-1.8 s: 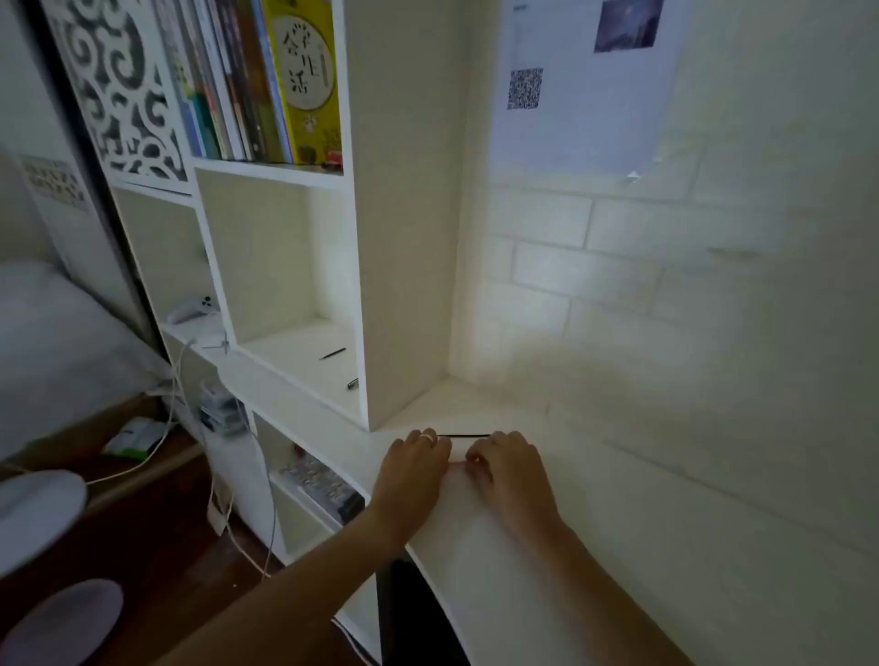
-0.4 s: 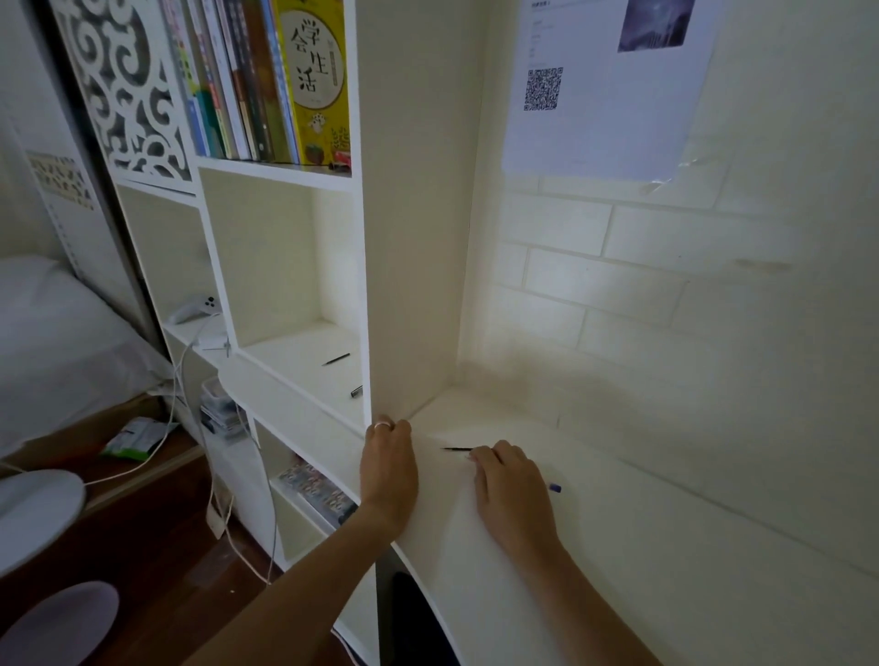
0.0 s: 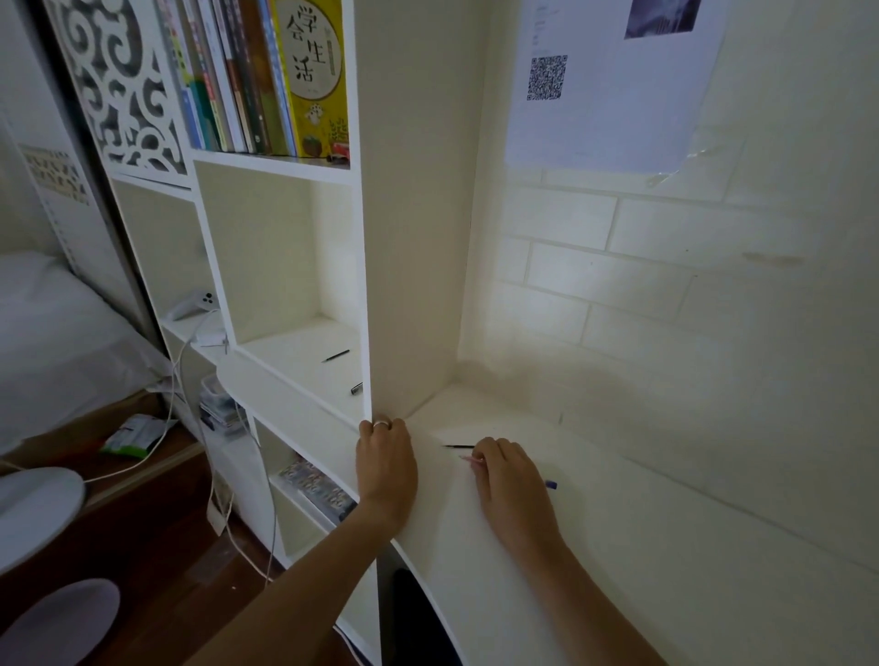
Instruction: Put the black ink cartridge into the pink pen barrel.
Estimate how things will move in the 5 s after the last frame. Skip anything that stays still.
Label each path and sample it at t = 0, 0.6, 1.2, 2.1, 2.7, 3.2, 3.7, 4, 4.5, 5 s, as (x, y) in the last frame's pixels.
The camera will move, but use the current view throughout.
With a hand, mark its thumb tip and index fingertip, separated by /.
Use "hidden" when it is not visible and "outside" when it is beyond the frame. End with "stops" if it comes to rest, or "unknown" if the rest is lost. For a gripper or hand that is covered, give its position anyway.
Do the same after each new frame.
blue pen cap: (551, 483) (545, 470) (527, 465) (501, 458) (501, 459) (497, 454) (496, 454) (496, 456) (499, 454) (523, 429)
left hand: (395, 440)/(400, 443) (452, 459)/(457, 462) (446, 468)/(455, 465) (442, 461)/(458, 463) (436, 468)/(457, 463) (447, 462)/(452, 458) (444, 459)/(452, 460) (440, 459)/(453, 458) (441, 460)/(453, 457) (428, 462)/(448, 461)
right hand: (477, 459)/(480, 466) (478, 465)/(476, 461) (506, 452)/(498, 448) (511, 444)/(506, 469) (512, 447)/(509, 474) (509, 451)/(505, 461) (506, 448)/(497, 466) (506, 451)/(497, 462) (507, 456)/(498, 454) (532, 435)/(520, 422)

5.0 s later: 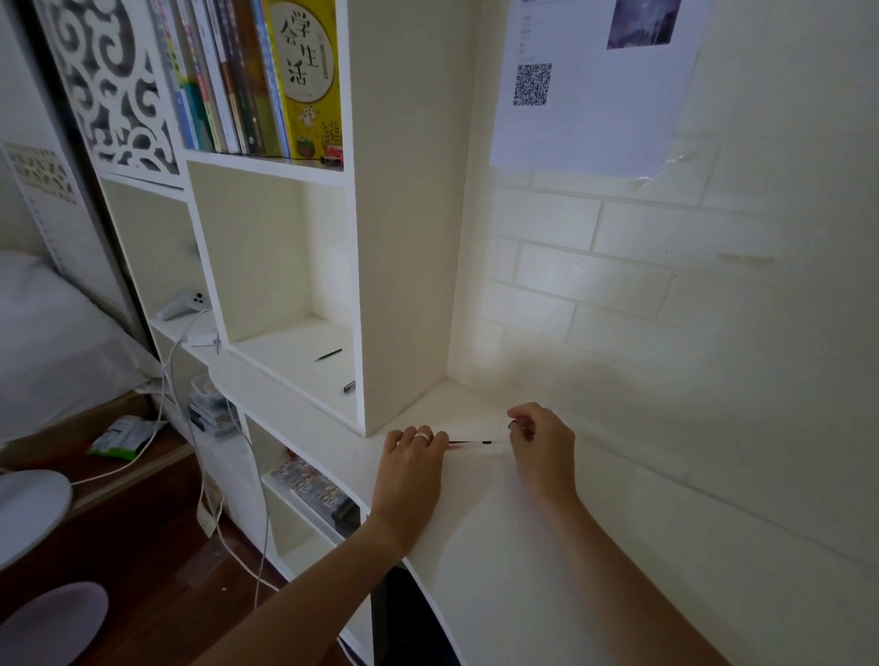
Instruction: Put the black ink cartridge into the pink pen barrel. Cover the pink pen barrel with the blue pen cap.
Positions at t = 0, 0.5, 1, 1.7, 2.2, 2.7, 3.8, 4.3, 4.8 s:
translucent pink pen barrel: (460, 444) (460, 444) (460, 445) (459, 445) (462, 446) (462, 450) (448, 443) (436, 435) (437, 433)
red ink cartridge: (456, 445) (456, 446) (456, 447) (455, 447) (456, 446) (462, 451) (486, 445) (493, 426) (475, 439)
left hand: (420, 456)/(439, 456) (427, 459)/(443, 453) (421, 459)/(441, 456) (420, 460)/(440, 456) (424, 456)/(441, 457) (440, 456)/(449, 451) (407, 454)/(422, 450) (395, 456)/(409, 445) (401, 456)/(416, 444)
right hand: (521, 430)/(509, 418) (507, 436)/(498, 421) (517, 431)/(502, 427) (520, 431)/(506, 426) (507, 449)/(498, 446) (500, 458)/(495, 459) (537, 454)/(524, 453) (548, 444)/(530, 432) (505, 432)/(497, 431)

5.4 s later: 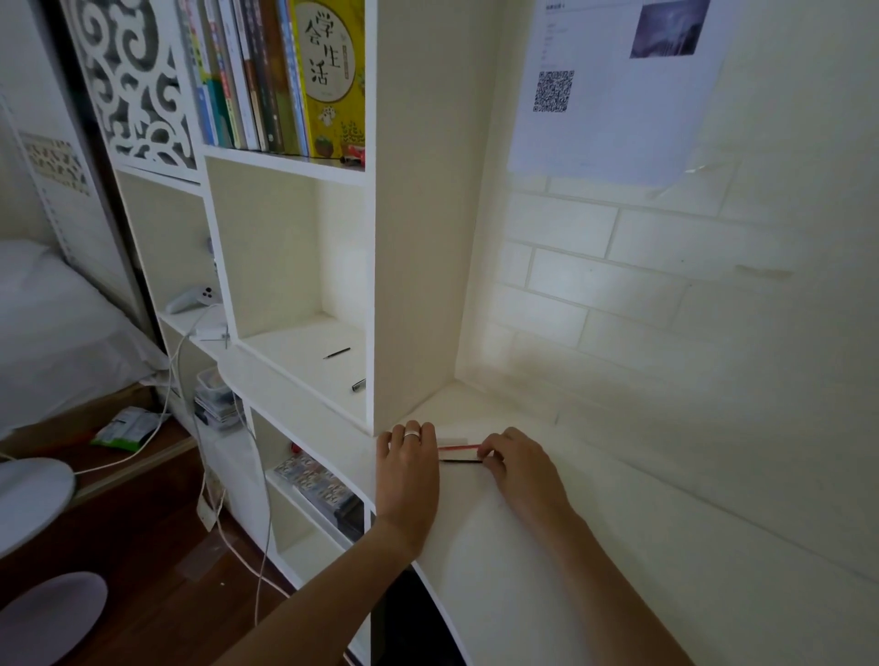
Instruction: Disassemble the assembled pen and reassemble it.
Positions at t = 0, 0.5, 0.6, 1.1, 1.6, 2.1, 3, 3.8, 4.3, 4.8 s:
translucent pink pen barrel: (449, 442) (449, 442) (451, 443) (453, 446) (461, 445) (469, 448) (469, 448) (461, 441) (461, 435) (465, 444)
black ink cartridge: (461, 461) (496, 446) (494, 447) (483, 447) (469, 445) (461, 448) (460, 449) (458, 442) (459, 436) (460, 444)
blue pen cap: (510, 433) (510, 433) (510, 433) (510, 433) (510, 433) (510, 433) (510, 433) (510, 433) (512, 422) (493, 443)
left hand: (409, 458)/(423, 445) (410, 457)/(423, 444) (415, 454)/(426, 443) (421, 457)/(430, 445) (427, 458)/(441, 449) (430, 455)/(445, 450) (430, 463)/(444, 461) (424, 465)/(443, 456) (426, 460)/(445, 445) (430, 458)/(445, 450)
right hand: (487, 454)/(481, 457) (531, 449)/(524, 454) (529, 449)/(522, 453) (530, 468)/(513, 450) (512, 451)/(506, 440) (499, 452)/(494, 447) (502, 455)/(492, 453) (531, 431)/(523, 426) (517, 429)/(515, 426) (497, 448)/(490, 443)

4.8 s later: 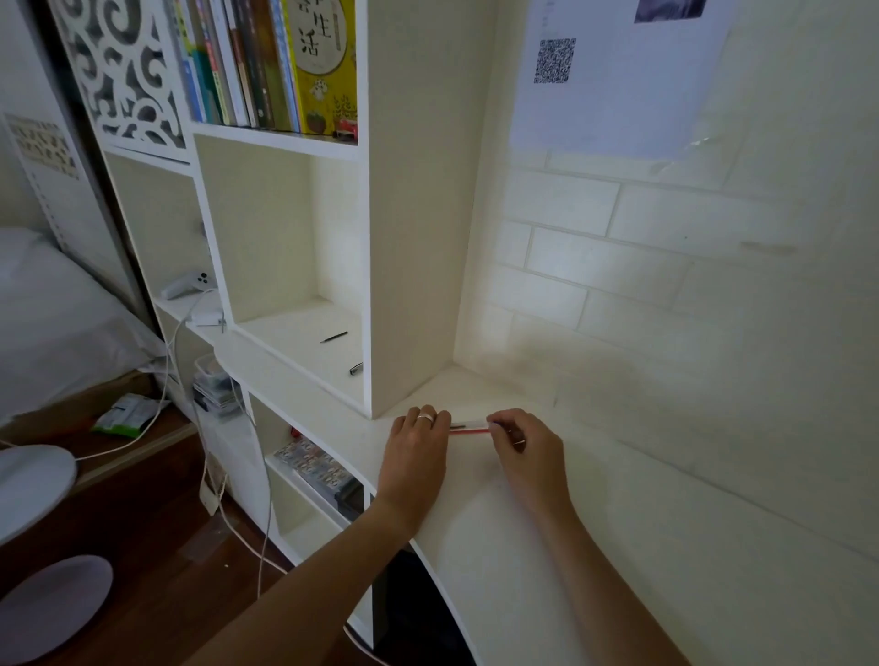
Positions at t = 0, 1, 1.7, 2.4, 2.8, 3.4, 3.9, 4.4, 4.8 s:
black ink cartridge: (459, 426) (458, 428) (463, 432) stops
left hand: (429, 441)/(443, 432) (430, 439)/(446, 434) (445, 442)/(453, 436) (435, 441)/(444, 436) (436, 444)/(445, 437) (437, 443)/(447, 439) (449, 442)/(451, 441) (443, 440)/(456, 438) (442, 446)/(451, 441)
right hand: (495, 429)/(489, 425) (494, 432)/(489, 426) (502, 420)/(498, 450) (498, 427)/(498, 448) (498, 426)/(494, 451) (498, 423)/(495, 446) (500, 421)/(499, 452) stops

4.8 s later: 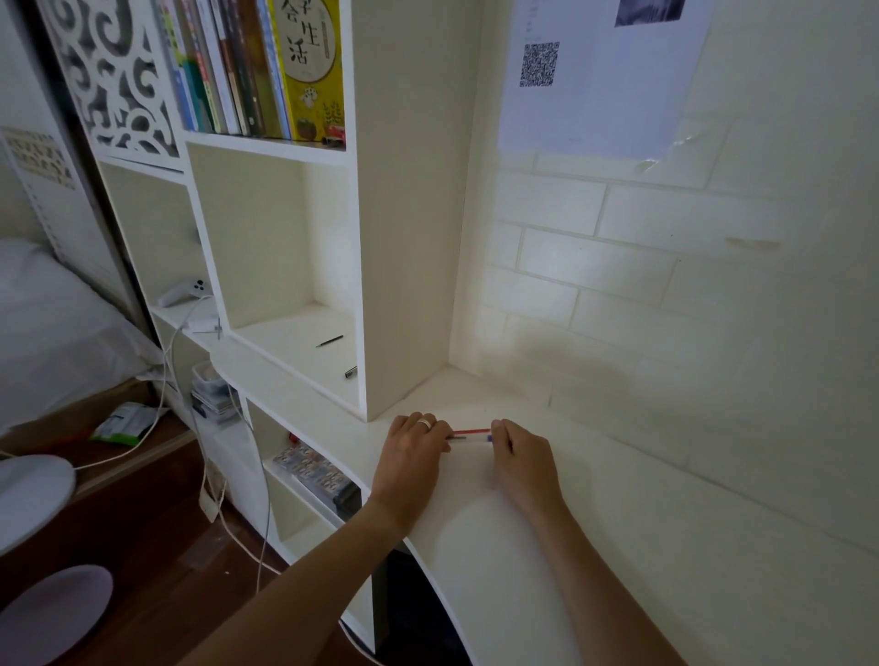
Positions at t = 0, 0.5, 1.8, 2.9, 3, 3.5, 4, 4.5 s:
left hand: (437, 446)/(446, 441) (430, 440)/(432, 407) (396, 438)/(420, 424) (421, 429)/(435, 427) (423, 427)/(436, 427) (422, 434)/(439, 433) (438, 442)/(447, 437) (434, 442)/(442, 441)
right hand: (500, 423)/(498, 453) (489, 429)/(482, 425) (501, 436)/(494, 429) (497, 432)/(487, 427) (500, 434)/(489, 428) (495, 438)/(485, 434) (496, 452)/(488, 443) (492, 446)/(486, 439)

